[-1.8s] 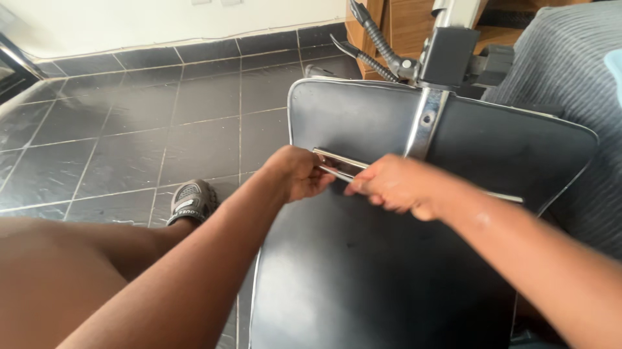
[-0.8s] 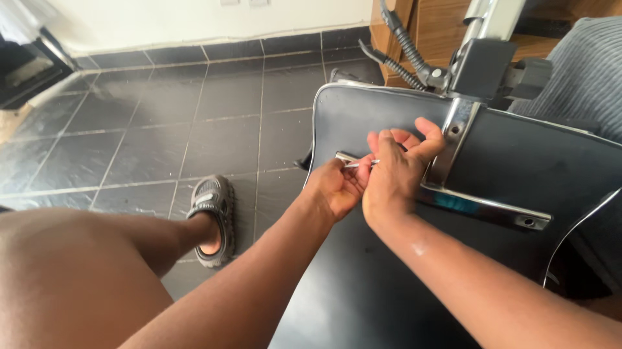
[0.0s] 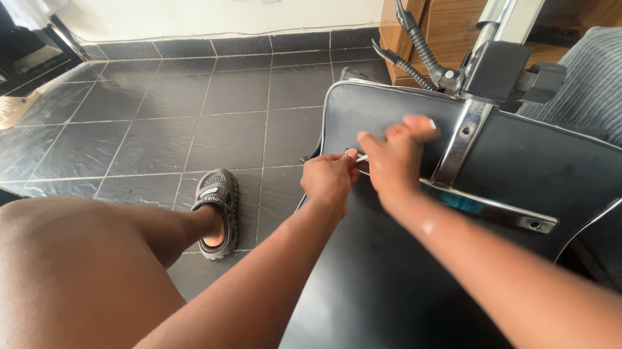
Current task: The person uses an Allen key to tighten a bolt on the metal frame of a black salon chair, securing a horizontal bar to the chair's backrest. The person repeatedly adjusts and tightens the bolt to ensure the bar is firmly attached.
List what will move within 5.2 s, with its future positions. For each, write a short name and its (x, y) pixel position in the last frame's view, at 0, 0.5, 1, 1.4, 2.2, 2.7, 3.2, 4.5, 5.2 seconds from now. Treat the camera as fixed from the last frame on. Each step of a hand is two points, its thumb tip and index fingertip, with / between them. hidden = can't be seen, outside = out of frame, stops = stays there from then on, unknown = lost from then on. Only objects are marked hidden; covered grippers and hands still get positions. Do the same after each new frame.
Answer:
silver Allen key: (387, 145) (355, 115) (359, 121) (356, 122) (323, 133) (335, 182) (342, 182) (370, 203) (367, 190)
left hand: (354, 150)/(353, 161) (342, 154)/(349, 164) (343, 151)/(375, 124) (383, 143)/(355, 128) (354, 116)/(325, 136) (332, 169)/(335, 193) (334, 169)/(342, 192) (371, 202)/(379, 212) (351, 191)/(345, 189)
right hand: (362, 137)/(403, 121) (333, 131)/(352, 104) (351, 165)/(351, 148) (374, 156)/(370, 134) (383, 153)/(380, 131) (383, 162)/(376, 139) (356, 197)/(347, 179) (360, 180)/(355, 183) (366, 199)/(358, 178)

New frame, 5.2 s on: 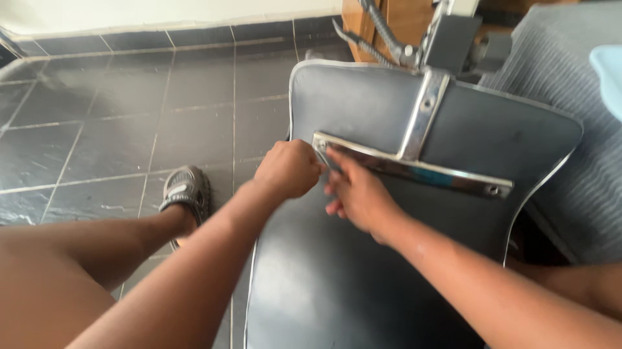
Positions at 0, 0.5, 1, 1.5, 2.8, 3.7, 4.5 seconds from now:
silver Allen key: (334, 172) (342, 172) (358, 159) (364, 142) (318, 99) (310, 91) (309, 95)
left hand: (318, 173)/(313, 172) (334, 178)/(322, 132) (353, 163)/(340, 159) (360, 151)/(328, 161) (322, 116)/(316, 144) (302, 113)/(320, 92) (311, 140)/(309, 109)
right hand: (333, 179)/(324, 160) (343, 177)/(328, 148) (361, 162)/(359, 165) (387, 135)/(381, 141) (317, 139)/(325, 80) (309, 130)/(321, 111) (313, 145)/(313, 131)

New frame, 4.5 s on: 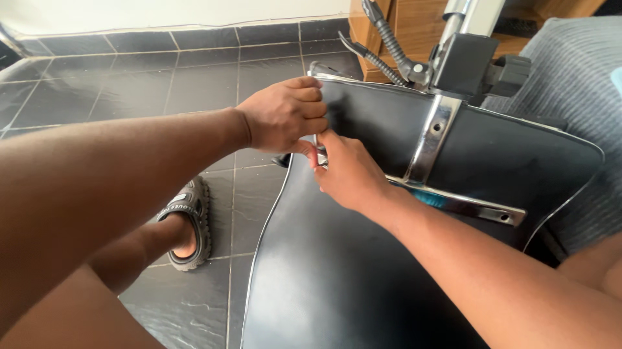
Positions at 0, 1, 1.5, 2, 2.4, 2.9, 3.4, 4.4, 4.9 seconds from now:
silver Allen key: (314, 114) (353, 191) (358, 197) (356, 178) (356, 150) (346, 117) (350, 118) (283, 131) (293, 170)
left hand: (315, 161)/(314, 129) (326, 166)/(364, 181) (325, 167)/(371, 183) (319, 165)/(328, 171) (322, 155)/(332, 154) (317, 162)/(327, 172) (356, 121)/(336, 148) (312, 141)/(296, 129) (313, 166)/(297, 179)
right hand: (318, 167)/(318, 152) (347, 165)/(350, 155) (376, 213)/(379, 219) (379, 186)/(382, 201) (389, 125)/(380, 132) (311, 139)/(338, 117) (346, 167)/(335, 162) (357, 171)/(349, 162) (359, 173)/(351, 166)

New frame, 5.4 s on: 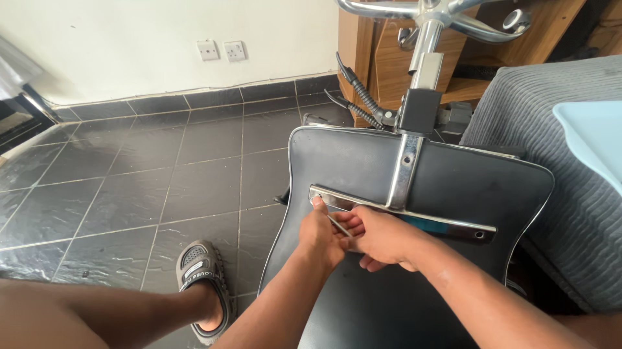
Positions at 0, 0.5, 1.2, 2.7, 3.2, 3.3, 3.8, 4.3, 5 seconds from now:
silver Allen key: (340, 228) (354, 199) (278, 189) (350, 188) (285, 176) (278, 187) (279, 194) (282, 208) (345, 214)
left hand: (313, 200)/(349, 215) (335, 193)/(330, 195) (288, 188)/(295, 190) (342, 194)/(325, 201) (289, 179)/(301, 191) (285, 185)/(295, 190) (310, 198)/(304, 190) (302, 203)/(300, 206) (319, 179)/(296, 187)
right hand: (342, 237)/(347, 233) (375, 199)/(371, 199) (326, 193)/(326, 186) (372, 176)/(364, 179) (319, 205)/(317, 195) (320, 211)/(318, 210) (328, 220)/(326, 219) (335, 226)/(332, 225) (363, 212)/(365, 217)

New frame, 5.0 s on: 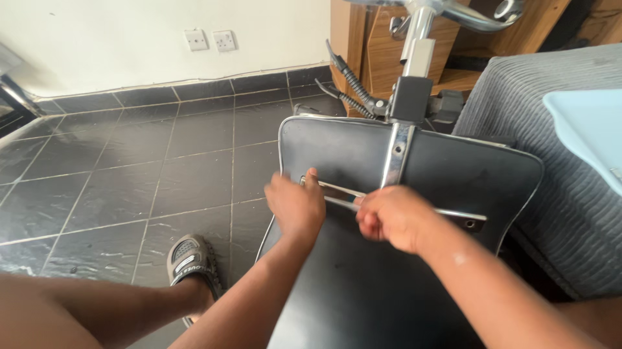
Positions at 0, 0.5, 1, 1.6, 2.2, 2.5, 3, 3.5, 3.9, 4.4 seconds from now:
silver Allen key: (338, 202) (353, 182) (320, 148) (299, 145) (296, 150) (282, 156) (301, 214) (325, 215) (349, 177) (275, 165)
left hand: (312, 166)/(289, 176) (352, 179)/(337, 191) (316, 138)/(323, 161) (320, 172)/(318, 152) (302, 200)/(297, 183) (308, 196)/(293, 182) (307, 184)/(315, 216) (296, 183)/(309, 189) (357, 185)/(348, 179) (278, 141)/(286, 155)
right hand: (356, 200)/(358, 205) (363, 171)/(356, 177) (369, 157)/(371, 158) (345, 177)/(347, 173) (344, 178)/(346, 175) (347, 174)/(347, 175) (349, 175)/(350, 176) (335, 219)/(341, 235) (370, 165)/(369, 173) (345, 172)/(345, 170)

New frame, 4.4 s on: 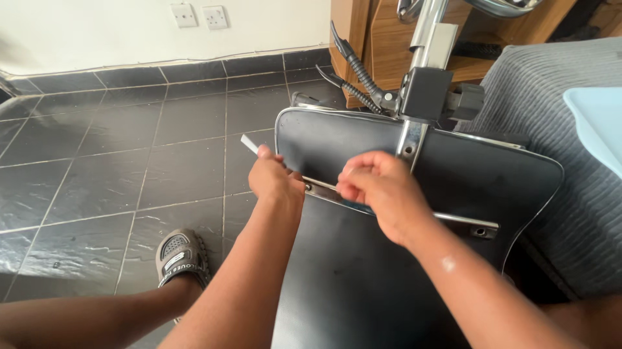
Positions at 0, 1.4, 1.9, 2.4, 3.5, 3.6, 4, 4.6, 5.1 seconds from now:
silver Allen key: (272, 162) (333, 225) (341, 194) (344, 161) (301, 147) (299, 149) (297, 147) (293, 208) (328, 226)
left hand: (275, 136)/(284, 151) (310, 192)/(334, 207) (321, 160)/(298, 155) (346, 153)/(342, 180) (300, 191)/(316, 159) (301, 193)/(308, 167) (302, 190)/(297, 170) (311, 192)/(303, 216) (307, 183)/(330, 206)
right hand: (350, 173)/(349, 170) (346, 240)/(346, 220) (367, 195)/(359, 199) (368, 136)/(376, 135) (302, 191)/(307, 174) (303, 195)/(305, 176) (312, 201)/(316, 172) (325, 197)/(330, 171) (336, 230)/(338, 242)

